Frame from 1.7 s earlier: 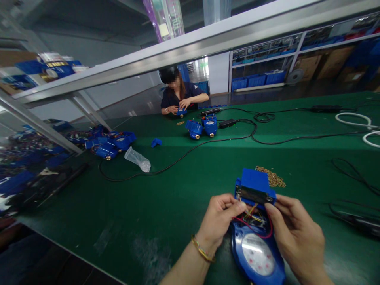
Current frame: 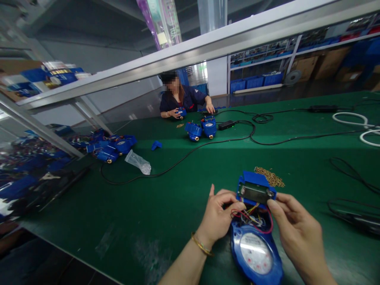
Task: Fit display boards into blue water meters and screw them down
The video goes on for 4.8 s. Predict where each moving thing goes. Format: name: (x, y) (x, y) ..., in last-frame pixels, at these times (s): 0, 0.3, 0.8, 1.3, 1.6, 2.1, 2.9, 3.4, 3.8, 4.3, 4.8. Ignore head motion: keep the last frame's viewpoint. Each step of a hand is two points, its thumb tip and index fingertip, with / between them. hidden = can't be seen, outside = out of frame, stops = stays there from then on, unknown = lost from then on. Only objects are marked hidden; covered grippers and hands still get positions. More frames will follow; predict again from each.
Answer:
LCD display board in blue holder: (256, 190) (255, 189) (253, 194) (248, 192) (246, 190) (246, 184) (246, 186) (244, 187) stops
left hand: (246, 204)/(241, 213) (244, 202)/(240, 205) (252, 221)/(247, 177) (251, 217)/(240, 178) (246, 206)/(237, 177) (244, 201)/(238, 176) (244, 204)/(240, 179) (243, 202)/(237, 177) stops
right hand: (267, 201)/(266, 198) (268, 200)/(265, 195) (266, 198)/(259, 194) (268, 194)/(266, 189) (237, 222)/(234, 212) (258, 205)/(253, 204) (251, 206)/(260, 218) (247, 204)/(250, 207) (252, 200)/(251, 212) (252, 202)/(253, 211) (252, 204)/(254, 210)

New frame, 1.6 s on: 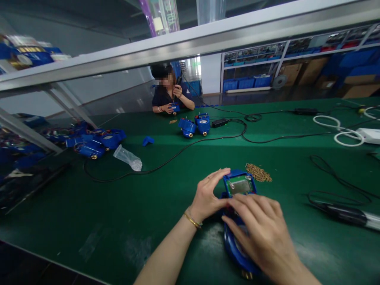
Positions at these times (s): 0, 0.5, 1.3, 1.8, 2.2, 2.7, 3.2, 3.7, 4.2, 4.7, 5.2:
right hand: (232, 215)/(229, 206) (252, 199)/(246, 198) (245, 199)/(253, 211) (241, 198)/(243, 201) (246, 193)/(244, 205) (247, 196)/(246, 204) stops

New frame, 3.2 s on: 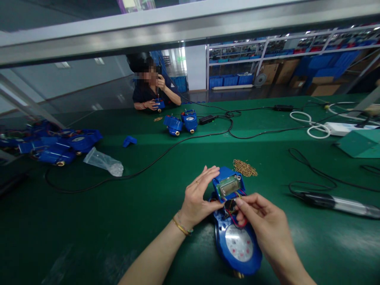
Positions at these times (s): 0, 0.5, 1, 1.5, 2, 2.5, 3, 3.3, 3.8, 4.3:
left hand: (225, 198)/(221, 173) (226, 197)/(222, 174) (225, 197)/(222, 174) (225, 198)/(223, 174) (227, 198)/(223, 174) (225, 199)/(220, 173) (228, 200)/(220, 173) (230, 199)/(221, 174) (230, 198)/(219, 174) (233, 200)/(221, 176)

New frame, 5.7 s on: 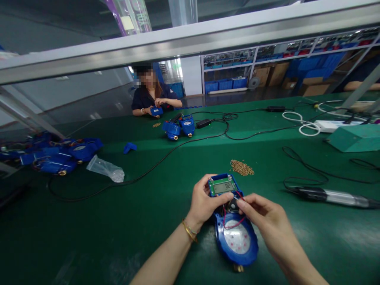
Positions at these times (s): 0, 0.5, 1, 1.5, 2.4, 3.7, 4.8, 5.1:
LCD display board in blue holder: (223, 188) (222, 187) (226, 191) (227, 194) (227, 194) (224, 191) (224, 194) (228, 198)
left hand: (235, 196)/(223, 180) (234, 194)/(222, 179) (238, 202)/(223, 179) (241, 205)/(226, 180) (240, 207)/(226, 182) (237, 204)/(223, 181) (236, 207)/(224, 182) (242, 215)/(231, 187)
right hand: (236, 201)/(238, 210) (234, 198)/(236, 208) (242, 198)/(242, 192) (244, 201)/(246, 212) (244, 193)/(251, 199) (234, 196)/(238, 197) (233, 193)/(238, 197) (241, 205)/(239, 209)

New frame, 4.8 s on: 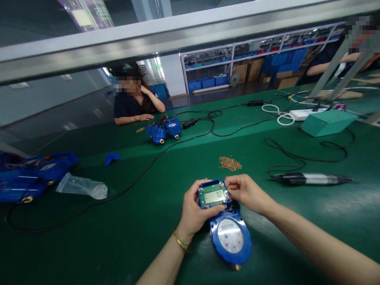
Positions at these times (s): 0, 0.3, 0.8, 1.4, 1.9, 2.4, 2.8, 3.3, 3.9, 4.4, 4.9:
LCD display board in blue holder: (214, 196) (218, 200) (219, 208) (222, 210) (226, 208) (229, 205) (229, 205) (230, 206) (234, 206) stops
left hand: (227, 208)/(213, 183) (233, 215)/(220, 187) (232, 225)/(218, 194) (234, 228)/(222, 193) (240, 229)/(229, 192) (241, 222)/(229, 192) (240, 224)/(229, 192) (242, 225)/(231, 192) (246, 223)/(232, 191) (243, 221)/(231, 192) (244, 222)/(232, 194)
right hand: (223, 194)/(228, 197) (231, 205)/(230, 209) (230, 202)/(227, 210) (236, 209)/(226, 207) (232, 212)/(223, 204) (239, 210)/(226, 202) (251, 217)/(244, 203) (247, 218)/(239, 211) (249, 222)/(243, 204) (246, 217)/(248, 202) (251, 212)/(249, 190)

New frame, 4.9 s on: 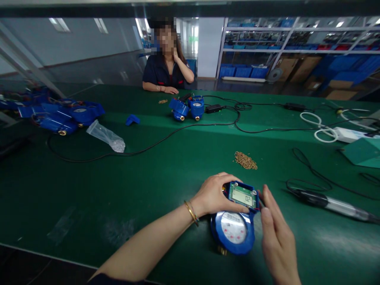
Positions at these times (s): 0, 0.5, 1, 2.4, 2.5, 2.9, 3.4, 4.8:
left hand: (250, 215)/(244, 187) (240, 212)/(246, 182) (238, 208)/(243, 183) (240, 203)/(235, 188) (237, 200)/(236, 188) (232, 199)/(240, 185) (231, 208)/(241, 182) (239, 209)/(239, 184)
right hand: (260, 209)/(262, 189) (247, 204)/(251, 186) (244, 205)/(248, 184) (245, 203)/(252, 180) (245, 203)/(252, 181) (245, 205)/(248, 184) (245, 205)/(247, 184) (245, 202)/(246, 181)

